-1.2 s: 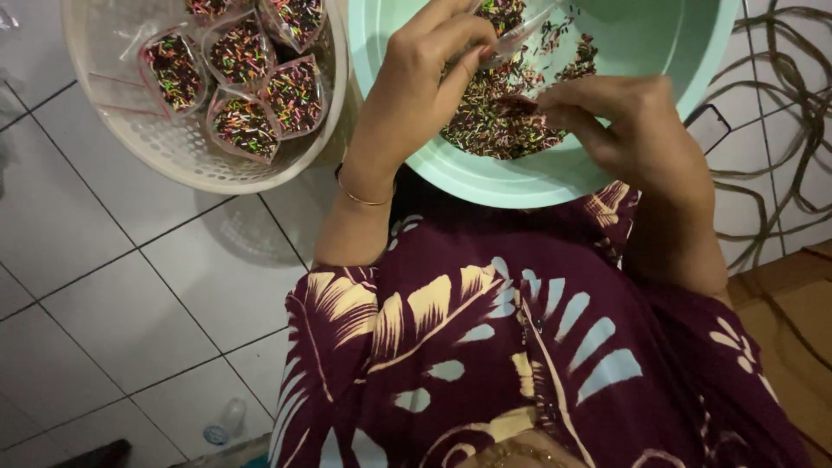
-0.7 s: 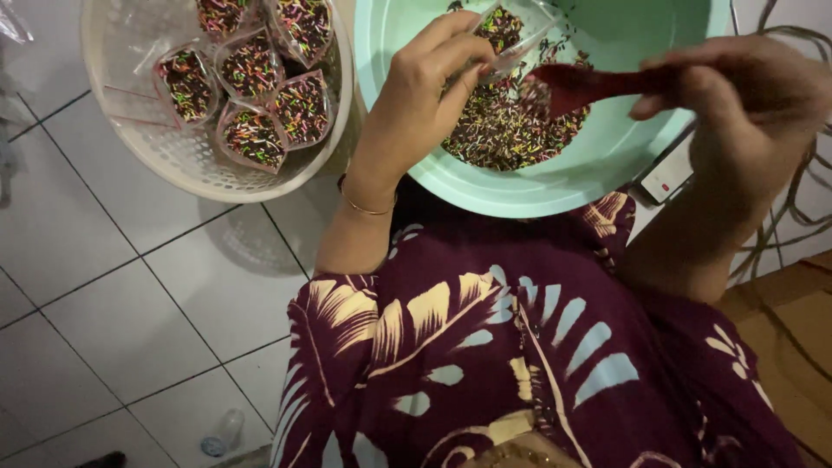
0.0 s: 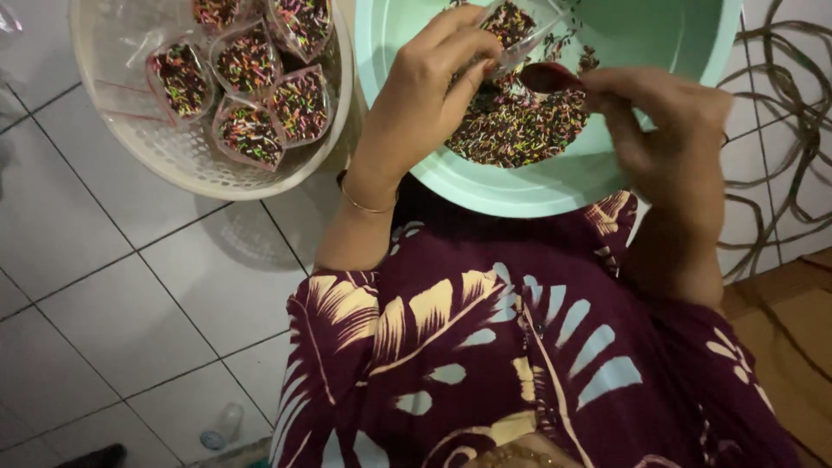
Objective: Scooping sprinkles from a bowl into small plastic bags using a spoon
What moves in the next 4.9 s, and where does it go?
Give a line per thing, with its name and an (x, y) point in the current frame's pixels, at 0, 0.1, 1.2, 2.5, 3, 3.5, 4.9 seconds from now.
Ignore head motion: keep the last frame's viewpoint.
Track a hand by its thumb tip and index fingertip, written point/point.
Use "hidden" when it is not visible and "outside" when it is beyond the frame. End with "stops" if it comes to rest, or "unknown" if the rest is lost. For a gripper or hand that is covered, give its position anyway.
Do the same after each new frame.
red plastic spoon: (578, 82) (561, 84) (663, 5) (618, 46) (545, 116) (605, 93) (545, 109)
small clear plastic bag of sprinkles: (515, 29) (515, 28) (518, 29) (543, 35) (539, 40) stops
left hand: (488, 61)/(496, 58) (489, 62)/(497, 58) (482, 64)/(496, 56) (505, 52)/(513, 53) (503, 53)/(507, 57) (495, 55)/(504, 57) (500, 49)/(507, 55)
right hand: (596, 88)/(584, 79) (574, 97)/(565, 85) (701, 37)/(691, 51) (628, 38)/(619, 42) (563, 120)/(552, 111) (669, 72)/(653, 66) (559, 106)/(547, 97)

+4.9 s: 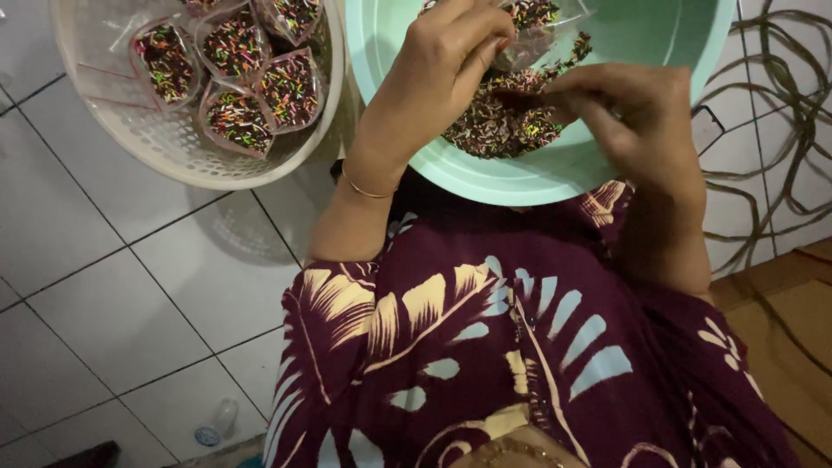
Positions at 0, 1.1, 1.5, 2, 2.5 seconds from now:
red plastic spoon: (543, 99) (586, 77) (583, 75) (587, 76) (584, 70)
small clear plastic bag of sprinkles: (534, 25) (541, 15) (539, 17) (538, 18) (528, 5)
left hand: (498, 37)/(505, 42) (496, 39)/(511, 29) (495, 37)/(510, 26) (496, 33)/(509, 19) (495, 17)/(505, 7)
right hand: (558, 96)/(546, 87) (636, 59)/(627, 53) (636, 58)/(625, 55) (637, 59)/(623, 56) (649, 53)/(633, 42)

